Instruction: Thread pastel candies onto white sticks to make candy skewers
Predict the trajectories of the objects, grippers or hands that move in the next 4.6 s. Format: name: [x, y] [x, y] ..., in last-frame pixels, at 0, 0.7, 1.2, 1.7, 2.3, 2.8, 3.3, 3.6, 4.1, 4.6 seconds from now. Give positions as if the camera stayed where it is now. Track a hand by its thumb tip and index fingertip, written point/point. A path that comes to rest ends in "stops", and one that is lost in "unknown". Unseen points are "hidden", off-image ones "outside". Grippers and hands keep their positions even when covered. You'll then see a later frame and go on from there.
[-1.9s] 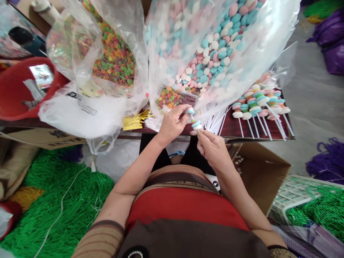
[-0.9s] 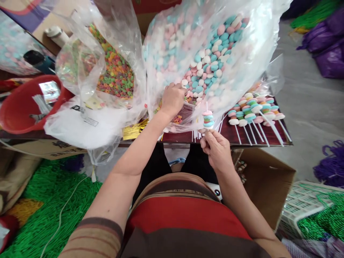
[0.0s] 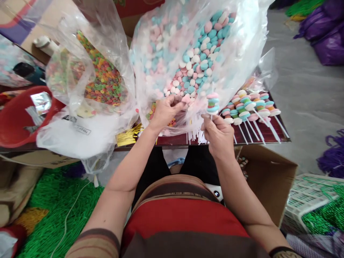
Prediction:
white stick with stacked pastel candies: [212, 109] [192, 115] [192, 117] [185, 140] [190, 142] [187, 142] [181, 136] [182, 136] [239, 110] hidden
blue and white marshmallow piece: [213, 100] [190, 107] [190, 109] [181, 133] [186, 137] [183, 135] [177, 129] [178, 131] hidden hidden
pink marshmallow candy: [186, 99] [184, 128] [182, 128] [172, 123] [177, 125] [179, 128] [173, 123] [174, 125] hidden hidden
left hand: [185, 101]/[184, 102] [184, 124]/[182, 125] [184, 131]/[185, 127] [172, 122]/[174, 119] [178, 128]/[178, 122] [179, 129]/[181, 123] [166, 120]/[175, 116] [175, 121]/[173, 123] [170, 119]/[169, 114] [171, 122]/[173, 120]
right hand: [201, 115]/[199, 118] [185, 124]/[185, 126] [183, 127]/[185, 125] [186, 149]/[180, 150] [194, 152]/[189, 155] [189, 150]/[184, 154] [181, 145]/[178, 146] [183, 143]/[182, 147] [238, 123]/[229, 130] [232, 119]/[229, 113]

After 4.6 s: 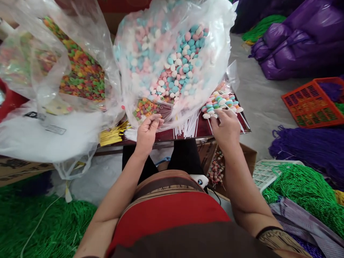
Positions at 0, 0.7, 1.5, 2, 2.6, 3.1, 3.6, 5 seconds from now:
white skewer stick: hidden [184, 120] [173, 137] [175, 136] [187, 130] [194, 125] [193, 124] [185, 103]
left hand: [159, 118]/[160, 116] [164, 120]/[166, 117] [169, 120]/[166, 123] [168, 113]/[166, 120] [159, 97]/[161, 101] [167, 98]/[158, 95] [162, 99]/[158, 98] [172, 99]/[166, 100]
right hand: [210, 115]/[207, 110] [188, 123]/[185, 123] [169, 133]/[167, 135] [170, 126]/[168, 132] [183, 121]/[178, 122] [189, 112]/[183, 110] [187, 112]/[182, 110] [176, 104]/[175, 111]

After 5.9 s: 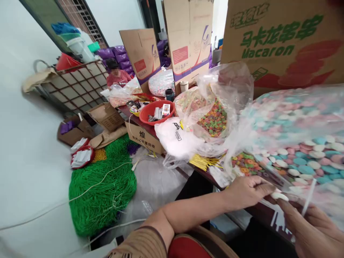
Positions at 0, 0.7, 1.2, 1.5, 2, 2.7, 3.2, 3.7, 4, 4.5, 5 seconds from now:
white skewer stick: [307, 204] [305, 219] [303, 232] [280, 229] [290, 230] [279, 211] [308, 225] [305, 224] [303, 224] [286, 216] [287, 220]
white marshmallow candy: [279, 196] [279, 199] [271, 192] [270, 188] [273, 196] [282, 210] [309, 221] [305, 220] [303, 219] [285, 211] [286, 215]
pale pink marshmallow candy: hidden hidden hidden hidden hidden hidden [309, 215] [306, 215] [304, 214] [286, 206] [285, 209]
left hand: [283, 187]/[278, 191] [298, 211]/[286, 200] [280, 191]/[268, 187] [278, 185]/[272, 186] [275, 196]/[278, 192] [279, 207]/[289, 209] [245, 155]/[248, 158] [247, 159]/[251, 159] [252, 160]/[252, 165] [279, 175]/[272, 176] [283, 184]/[273, 182]

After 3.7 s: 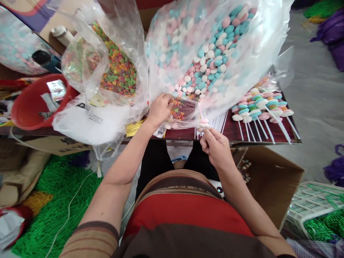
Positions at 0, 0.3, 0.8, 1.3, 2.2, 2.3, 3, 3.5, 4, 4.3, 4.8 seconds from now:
white skewer stick: [205, 128] [204, 129] [196, 131] [198, 133] [198, 134] [198, 134] [197, 135] [194, 131] [202, 126] [214, 125] [214, 126]
white marshmallow candy: [204, 125] [203, 126] [195, 128] [197, 130] [197, 131] [196, 131] [196, 132] [193, 129] [201, 123] [214, 122] [214, 123]
pale pink marshmallow candy: [204, 122] [203, 122] [195, 124] [195, 126] [196, 128] [195, 128] [194, 128] [192, 125] [201, 120] [214, 119] [215, 119]
orange gummy ring: hidden hidden [183, 107] [184, 112] [186, 115] [185, 115] [186, 118] [185, 118] [200, 117] [214, 115] [214, 116]
left hand: [169, 103]/[172, 102] [174, 102]/[176, 106] [184, 104]/[183, 108] [187, 110]/[185, 112] [183, 105]/[181, 115] [182, 104]/[181, 115] [191, 112]/[183, 116] [185, 102]/[185, 110] [198, 106]/[199, 110] [190, 89]/[191, 90] [196, 92]/[196, 92]
right hand: [203, 126]/[198, 131] [202, 128]/[197, 131] [195, 132]/[189, 134] [196, 134]/[190, 138] [198, 135]/[191, 138] [197, 136]/[190, 139] [195, 135]/[191, 141] [192, 130]/[189, 136] [200, 121]/[195, 130] [213, 121]/[206, 129] [215, 123]/[206, 130]

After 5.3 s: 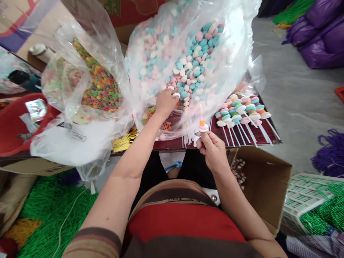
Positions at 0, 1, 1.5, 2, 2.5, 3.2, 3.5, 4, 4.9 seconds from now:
white skewer stick: [204, 133] [188, 126] [185, 128] [183, 149] [185, 150] [189, 141] [192, 142] [192, 142] [187, 143]
white marshmallow candy: [204, 130] [188, 123] [185, 126] [182, 146] [183, 148] [189, 139] [192, 140] [192, 140] [186, 141]
pale pink marshmallow candy: [203, 127] [187, 120] [184, 122] [180, 143] [182, 145] [188, 136] [191, 137] [191, 137] [186, 138]
orange gummy ring: [203, 123] [186, 115] [183, 118] [177, 139] [179, 142] [187, 133] [190, 134] [190, 134] [184, 135]
white marshmallow piece: [176, 95] [179, 130] [173, 128] [169, 125] [174, 128] [186, 127] [189, 128] [189, 128] [181, 129]
left hand: [175, 96]/[177, 96] [178, 122]/[181, 128] [177, 125]/[180, 128] [168, 120]/[175, 122] [175, 130]/[176, 124] [167, 125]/[173, 118] [163, 119]/[165, 121] [167, 116]/[168, 117] [167, 116]/[170, 118]
right hand: [201, 130]/[196, 136] [179, 127]/[183, 132] [183, 129]/[180, 132] [181, 151]/[175, 154] [184, 153]/[179, 156] [185, 140]/[186, 146] [189, 142]/[187, 146] [189, 142]/[187, 147] [185, 143]/[182, 148]

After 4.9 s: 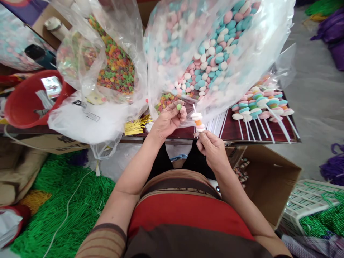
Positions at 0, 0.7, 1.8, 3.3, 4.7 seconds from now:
white skewer stick: [201, 132] [198, 132] [210, 131] [202, 135] [209, 133]
white marshmallow candy: [200, 130] [197, 130] [209, 130] [202, 133] [209, 131]
pale pink marshmallow candy: [200, 126] [197, 126] [209, 127] [201, 130] [209, 128]
orange gummy ring: [198, 123] [196, 123] [208, 124] [200, 128] [208, 124]
white marshmallow piece: [196, 116] [194, 117] [206, 120] [198, 122] [206, 118]
green gummy ring: [179, 107] [239, 80] [303, 54] hidden hidden
small clear plastic bag: [282, 69] [282, 69] [293, 68] [299, 58] [294, 62]
left hand: [183, 102]/[186, 104] [244, 75]/[240, 76] [304, 48]/[305, 54] [281, 61]/[280, 63] [178, 101]/[178, 106]
right hand: [199, 131]/[194, 136] [197, 130]/[192, 136] [210, 133]/[209, 143] [203, 134]/[201, 145] [209, 134]/[201, 138]

